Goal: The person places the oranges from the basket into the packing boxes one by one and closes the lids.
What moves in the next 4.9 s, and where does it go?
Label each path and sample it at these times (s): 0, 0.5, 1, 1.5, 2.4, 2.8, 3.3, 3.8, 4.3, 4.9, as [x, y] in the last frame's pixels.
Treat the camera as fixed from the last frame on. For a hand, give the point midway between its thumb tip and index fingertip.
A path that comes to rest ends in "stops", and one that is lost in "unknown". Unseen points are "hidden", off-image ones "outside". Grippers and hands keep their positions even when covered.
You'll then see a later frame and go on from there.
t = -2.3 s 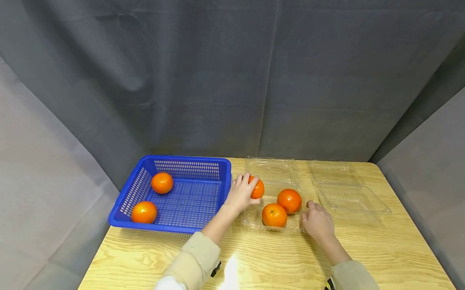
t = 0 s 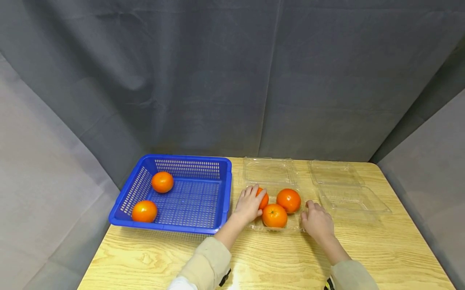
left hand: [270, 199] [258, 196] [251, 201] stops
right hand: [310, 206] [310, 206] [310, 206] [311, 202] [303, 170] [301, 172] [300, 175] [301, 174] [303, 174] [302, 168]

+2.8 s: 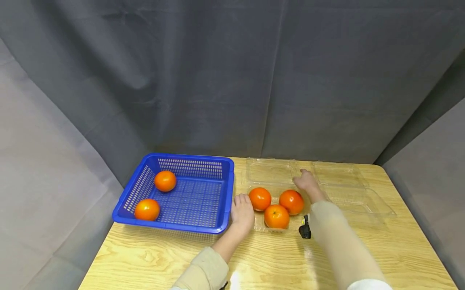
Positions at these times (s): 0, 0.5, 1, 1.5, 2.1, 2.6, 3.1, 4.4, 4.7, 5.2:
left hand: [252, 198] [253, 197] [253, 197] [253, 198] [253, 197] [253, 198] [252, 198] [252, 198] [250, 202] [251, 210]
right hand: [304, 173] [303, 176] [304, 175] [306, 175] [305, 169] [308, 147] [314, 163] [319, 208] [319, 211] [320, 215]

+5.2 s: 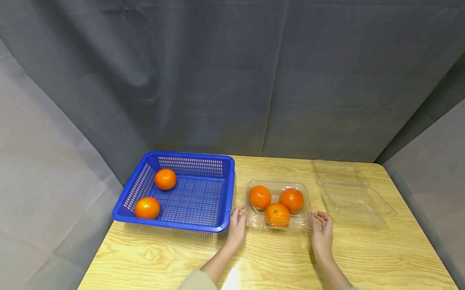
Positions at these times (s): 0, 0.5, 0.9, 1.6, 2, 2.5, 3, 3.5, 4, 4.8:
orange: [259, 197] [259, 197] [259, 197] [259, 197] [259, 197] [259, 197] [259, 197] [259, 194] [259, 185] [258, 173]
clear plastic clamshell box: [278, 205] [277, 205] [277, 205] [277, 205] [277, 205] [277, 205] [277, 205] [277, 202] [275, 193] [274, 180]
orange: [277, 215] [277, 215] [277, 215] [277, 215] [277, 215] [277, 215] [277, 215] [276, 212] [275, 203] [273, 189]
orange: [291, 200] [291, 200] [291, 200] [291, 200] [291, 200] [291, 200] [291, 200] [291, 197] [288, 188] [287, 175]
left hand: [251, 208] [254, 214] [253, 215] [254, 215] [254, 215] [252, 212] [265, 211] [270, 212] [269, 201] [269, 187]
right hand: [321, 214] [315, 219] [316, 222] [316, 221] [316, 222] [317, 219] [310, 217] [301, 215] [298, 204] [295, 188]

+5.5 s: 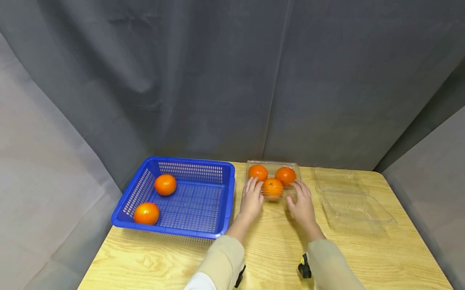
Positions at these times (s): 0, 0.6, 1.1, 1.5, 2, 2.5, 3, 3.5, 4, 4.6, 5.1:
left hand: [267, 187] [266, 184] [266, 181] [266, 181] [267, 182] [282, 187] [312, 196] [330, 201] [339, 207] [340, 215] [331, 218]
right hand: [294, 189] [294, 185] [293, 183] [293, 183] [294, 186] [305, 191] [351, 194] [394, 203] [403, 213] [395, 219] [386, 228]

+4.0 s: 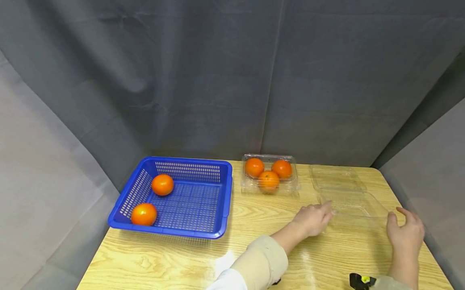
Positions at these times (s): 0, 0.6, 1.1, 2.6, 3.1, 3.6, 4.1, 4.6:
clear plastic clamshell box: [346, 197] [347, 199] [345, 201] [337, 215] [335, 223] [329, 228] [324, 234] [318, 237]
left hand: [337, 204] [338, 212] [329, 216] [312, 220] [310, 229] [305, 240] [302, 248] [298, 255]
right hand: [400, 209] [392, 215] [383, 225] unknown

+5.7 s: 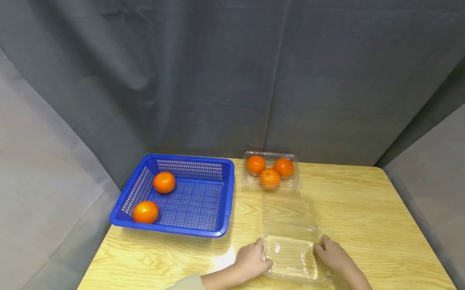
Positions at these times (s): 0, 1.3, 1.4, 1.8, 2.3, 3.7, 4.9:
clear plastic clamshell box: [292, 234] [274, 230] stops
left hand: [272, 254] [252, 248] [252, 248] [252, 248] [252, 244] [202, 197] [159, 198]
right hand: [322, 245] [303, 240] [303, 240] [305, 244] stops

